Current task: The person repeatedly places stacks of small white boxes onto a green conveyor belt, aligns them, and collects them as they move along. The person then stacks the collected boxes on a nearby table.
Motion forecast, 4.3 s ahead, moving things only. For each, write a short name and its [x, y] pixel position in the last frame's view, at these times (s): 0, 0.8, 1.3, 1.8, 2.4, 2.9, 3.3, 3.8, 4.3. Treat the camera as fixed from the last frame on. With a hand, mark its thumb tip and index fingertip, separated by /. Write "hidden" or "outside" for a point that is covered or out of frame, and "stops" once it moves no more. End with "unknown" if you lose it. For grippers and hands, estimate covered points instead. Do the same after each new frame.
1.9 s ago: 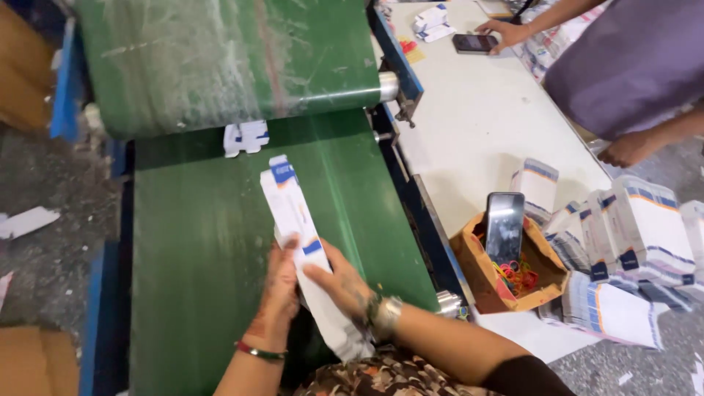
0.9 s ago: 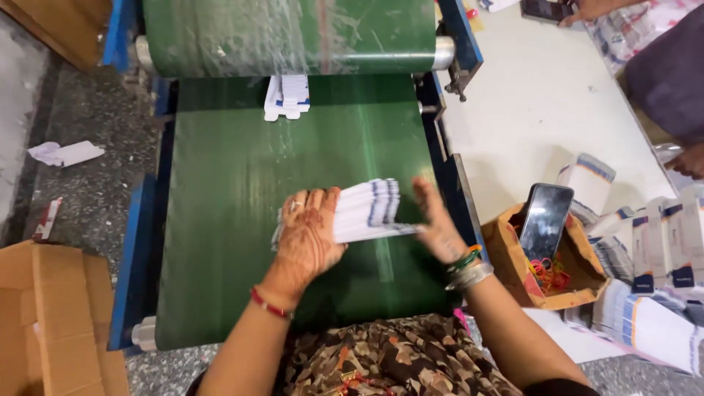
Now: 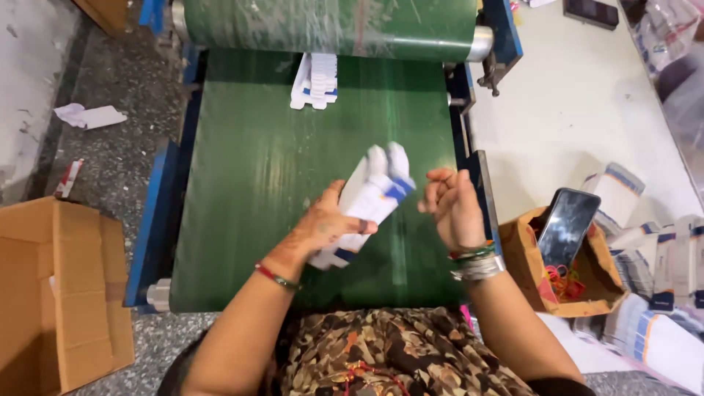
stack of flat white and blue cartons: [363, 206] [374, 199] [334, 171] [353, 209] [404, 203] [650, 165] [645, 181] stops
small bunch of flat white cartons: [311, 90] [311, 90] [311, 90] [311, 90] [311, 90] [311, 90] [343, 107] [336, 245] [324, 288]
left hand: [376, 223]/[356, 188] [381, 242]/[349, 184] [356, 179]/[320, 151] [350, 233]/[310, 183] [297, 147]/[275, 137] [289, 137]/[274, 135] [283, 135]/[275, 128] [308, 245]/[301, 236] [336, 244]/[351, 229]
right hand: [467, 170]/[431, 174] [438, 285]/[406, 216] [407, 286]/[402, 243] [380, 220]/[404, 159] [411, 239]/[416, 172] [623, 172]/[687, 170] [620, 149]/[671, 129] [377, 221]/[377, 204] [362, 248]/[367, 222]

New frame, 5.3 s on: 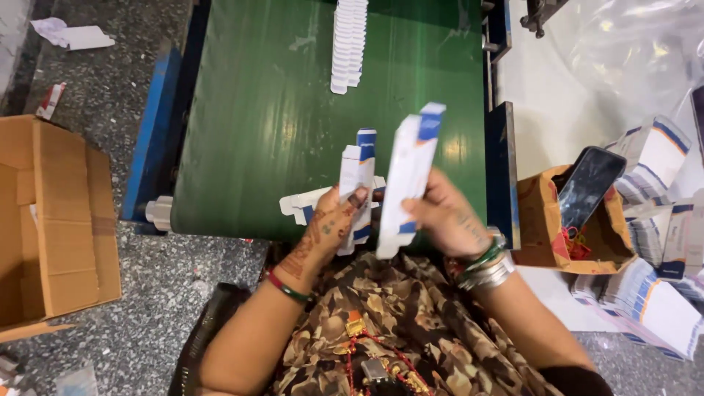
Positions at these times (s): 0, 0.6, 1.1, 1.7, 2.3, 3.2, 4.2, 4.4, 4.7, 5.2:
stack of flat white and blue cartons: [349, 44] [349, 44] [349, 44] [349, 44] [349, 44] [342, 67] [340, 57] stops
small bunch of flat white cartons: [409, 181] [382, 185] [434, 164] [403, 164] [409, 162] hidden hidden hidden hidden hidden
single flat white and blue carton: [319, 202] [319, 202] [354, 196] hidden hidden hidden hidden hidden hidden hidden
left hand: [365, 188]/[370, 188] [369, 182]/[382, 182] [359, 215]/[348, 171] [393, 177]/[388, 161] [301, 114]/[313, 117] [330, 68]/[332, 55] [337, 53]/[324, 35] [336, 57]/[322, 37] stops
right hand: [405, 202]/[398, 178] [384, 216]/[387, 193] [431, 186]/[445, 156] [389, 201]/[401, 171] [411, 183]/[422, 149] [343, 69]/[352, 56] [346, 56]/[357, 44] stops

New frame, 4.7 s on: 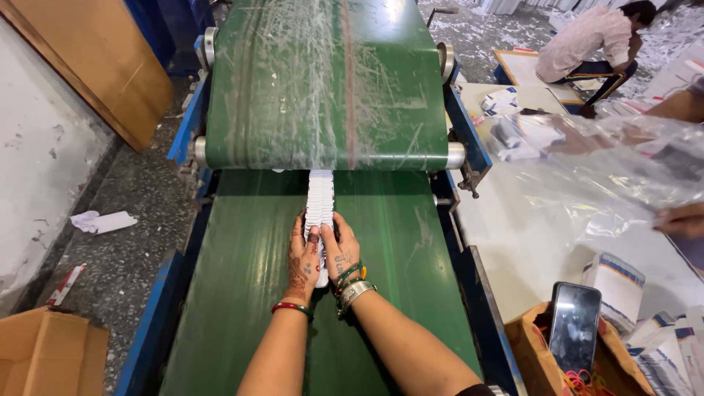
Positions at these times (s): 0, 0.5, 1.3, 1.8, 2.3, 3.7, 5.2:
stack of flat white and blue cartons: [320, 222] [318, 223] [315, 224] [328, 212] [333, 216] [340, 303] [345, 323]
left hand: [316, 226]/[304, 211] [314, 228]/[304, 213] [317, 231]/[306, 213] [316, 177]/[328, 181] [323, 182]/[326, 181] [349, 335]/[345, 264] [344, 342]/[336, 291]
right hand: [323, 226]/[332, 213] [323, 228]/[332, 215] [324, 229]/[325, 217] [339, 173]/[319, 182] [336, 170]/[321, 178] [437, 287]/[447, 248] [579, 361]/[584, 359]

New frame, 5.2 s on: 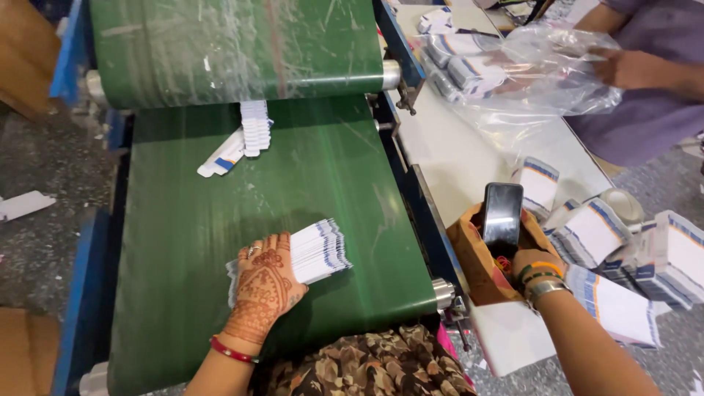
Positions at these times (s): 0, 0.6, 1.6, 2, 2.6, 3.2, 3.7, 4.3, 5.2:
stack of flat white and blue cartons: [295, 260] [344, 291] [329, 312] [331, 340] [349, 265] [292, 220] [314, 250] [334, 279] [570, 219]
single flat white and blue carton: [223, 155] [223, 155] [223, 155] [223, 155] [223, 155] [223, 155] [223, 155] [233, 212] [251, 297]
left hand: [300, 281]/[286, 234] [329, 339]/[350, 278] [326, 342]/[346, 297] [333, 372]/[356, 313] [349, 310]/[318, 247] [315, 236]/[282, 204] [327, 289]/[281, 224] [231, 213]/[214, 213] [240, 313]/[234, 290]
right hand: [516, 265]/[520, 264] [420, 270]/[418, 241] [358, 287]/[350, 266] [359, 305]/[352, 293] [421, 293]/[390, 228] [387, 302]/[368, 268] [340, 270]/[347, 204] [364, 291]/[346, 238] [516, 202]/[520, 191]

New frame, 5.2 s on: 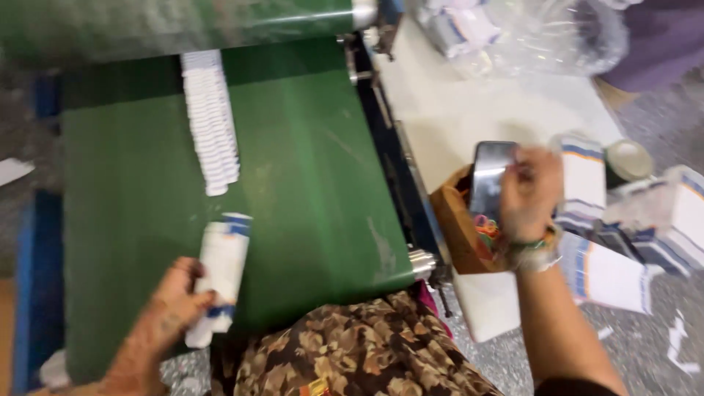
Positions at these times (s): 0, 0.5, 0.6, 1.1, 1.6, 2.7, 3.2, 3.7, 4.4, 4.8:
stack of flat white and blue cartons: [210, 121] [210, 121] [210, 121] [210, 121] [210, 121] [206, 141] [211, 142] [209, 148] [206, 149] [204, 154]
single flat white and blue carton: [220, 278] [226, 339] [224, 351] [268, 256] [220, 234] hidden hidden hidden hidden hidden
left hand: [213, 293]/[205, 268] [284, 273]/[287, 263] [277, 259]/[279, 248] [194, 199]/[205, 193] [214, 199]/[229, 190] [170, 141]/[198, 118] [190, 147]/[194, 121] [199, 157]/[197, 130] [219, 170]/[193, 135] [219, 178]/[192, 142]
right hand: [512, 172]/[518, 158] [302, 286]/[292, 282] [299, 296]/[294, 295] [316, 233]/[324, 197] [274, 218]/[274, 183] [228, 125]/[211, 122] [236, 134]/[229, 120] [230, 147]/[234, 127] [365, 249]/[375, 166] [335, 334]/[332, 260]

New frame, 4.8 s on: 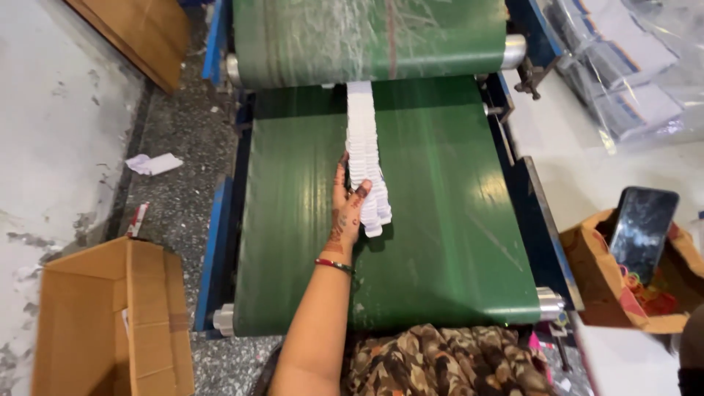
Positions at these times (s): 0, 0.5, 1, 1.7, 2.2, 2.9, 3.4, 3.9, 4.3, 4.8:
stack of flat white and blue cartons: [365, 163] [381, 167] [383, 165] [372, 175] [382, 148] [417, 266] [429, 211] [385, 219] [394, 212] [360, 242]
left hand: [369, 184]/[349, 154] [379, 186]/[357, 157] [378, 191]/[360, 165] [355, 161]/[361, 151] [363, 111]/[370, 115] [406, 262]/[389, 232] [443, 252]/[391, 187] [406, 247]/[390, 183] [382, 242]/[380, 198] [369, 269]/[346, 224]
right hand: [498, 321]/[498, 256] [496, 318]/[494, 258] [493, 324]/[487, 269] [396, 159]/[364, 170] [377, 97]/[364, 106] [420, 266]/[408, 243] [415, 266]/[407, 226] [416, 206]/[430, 169] [625, 231]/[619, 221] [642, 285]/[651, 284]

